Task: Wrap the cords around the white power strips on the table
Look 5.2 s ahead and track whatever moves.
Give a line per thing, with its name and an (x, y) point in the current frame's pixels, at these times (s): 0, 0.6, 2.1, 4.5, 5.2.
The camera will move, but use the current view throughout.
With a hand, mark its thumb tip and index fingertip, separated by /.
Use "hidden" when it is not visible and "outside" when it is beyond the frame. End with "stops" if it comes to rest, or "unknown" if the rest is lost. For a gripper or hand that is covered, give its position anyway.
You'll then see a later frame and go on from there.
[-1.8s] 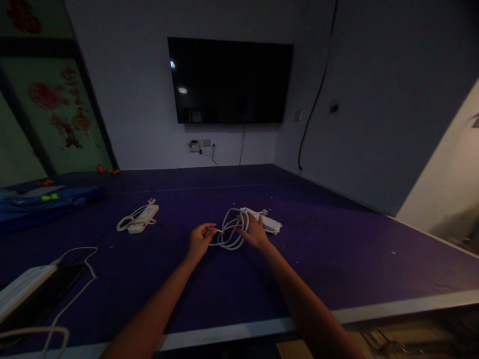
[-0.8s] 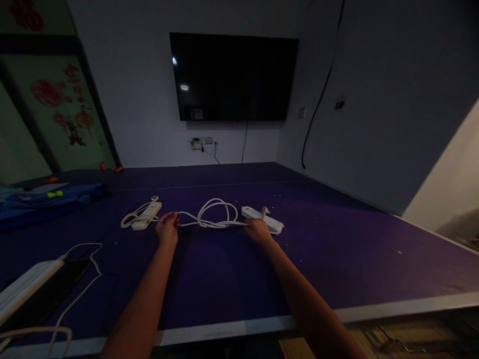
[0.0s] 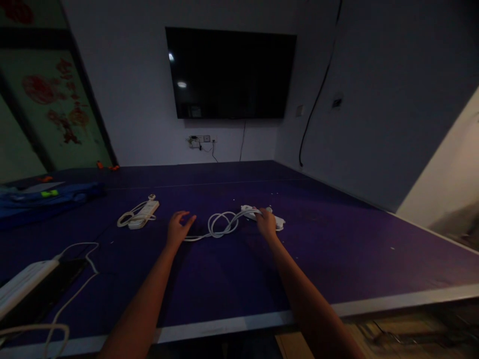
white power strip with blue sockets and cord: (260, 217) (254, 218) (215, 233) (173, 212) (173, 208)
left hand: (196, 217)/(190, 215) (212, 228)/(214, 225) (212, 219)/(216, 222) (184, 213)/(177, 211) (194, 210)/(186, 200)
right hand: (256, 210)/(255, 217) (257, 203)/(259, 214) (228, 218)/(225, 211) (214, 236)/(216, 244) (219, 232)/(217, 229)

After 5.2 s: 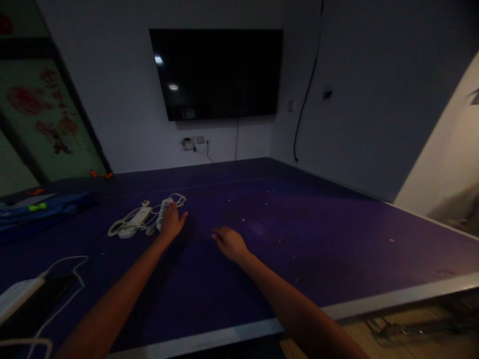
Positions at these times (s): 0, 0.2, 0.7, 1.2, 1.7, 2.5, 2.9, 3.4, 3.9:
left hand: (186, 214)/(178, 205) (216, 230)/(215, 214) (246, 266)/(234, 227) stops
right hand: (212, 237)/(210, 234) (219, 224)/(208, 221) (238, 221)/(207, 231) (225, 221)/(218, 239) (221, 222)/(219, 238) stops

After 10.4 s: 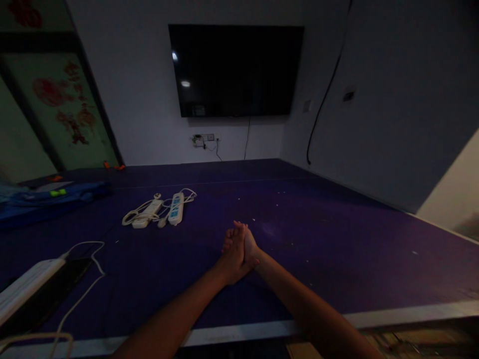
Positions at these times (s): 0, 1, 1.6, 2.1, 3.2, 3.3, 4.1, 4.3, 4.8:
white power strip with blue sockets and cord: (177, 207) (177, 207) (177, 207) (177, 207) (178, 207) (179, 208) (230, 225) (239, 229) (236, 234)
right hand: (234, 222)/(230, 236) (233, 222)/(230, 236) (233, 222)/(230, 235) (238, 215)/(233, 227) (245, 221)/(246, 230) (245, 221)/(247, 230) (237, 221)/(238, 223) (234, 224)/(237, 221) (231, 236)/(234, 229)

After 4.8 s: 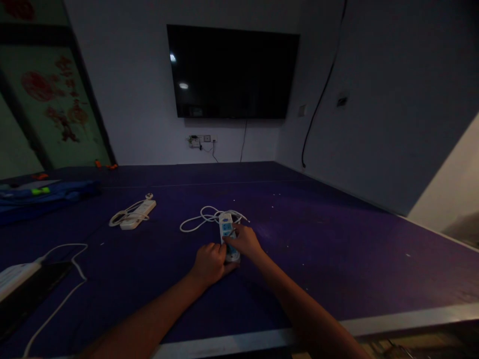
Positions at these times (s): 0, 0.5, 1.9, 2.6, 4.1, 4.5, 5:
white power strip with blue sockets and cord: (229, 236) (226, 248) (225, 259) (210, 263) (204, 267) stops
left hand: (238, 265)/(225, 252) (233, 250)/(223, 259) (245, 270)/(246, 249) (242, 261)/(225, 272) (231, 249)/(230, 248) (234, 244)/(233, 245) (228, 229)/(229, 234)
right hand: (224, 239)/(227, 231) (226, 241)/(227, 244) (265, 207)/(262, 217) (269, 216)/(271, 224) (225, 238)/(221, 228) (238, 232)/(233, 222) (240, 230)/(236, 221)

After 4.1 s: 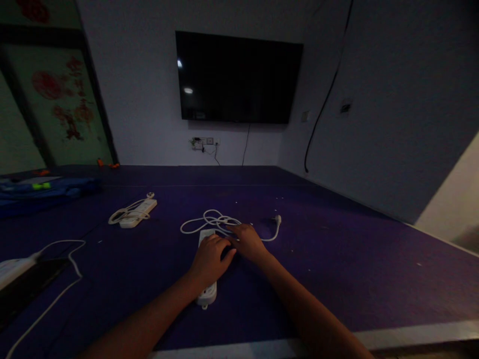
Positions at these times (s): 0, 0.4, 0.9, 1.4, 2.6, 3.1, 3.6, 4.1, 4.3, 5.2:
left hand: (235, 250)/(233, 249) (238, 244)/(236, 246) (232, 229)/(233, 234) (234, 222)/(227, 219) (228, 224)/(226, 222) (234, 230)/(234, 226) (226, 220)/(227, 230) (215, 215)/(220, 224) (223, 215)/(225, 224) (231, 226)/(228, 225)
right hand: (227, 239)/(224, 229) (241, 233)/(236, 223) (243, 231)/(238, 222) (256, 214)/(253, 213) (234, 224)/(233, 210) (233, 224)/(229, 217) (238, 222)/(232, 217) (262, 211)/(254, 210) (268, 207)/(259, 209) (242, 222)/(239, 204)

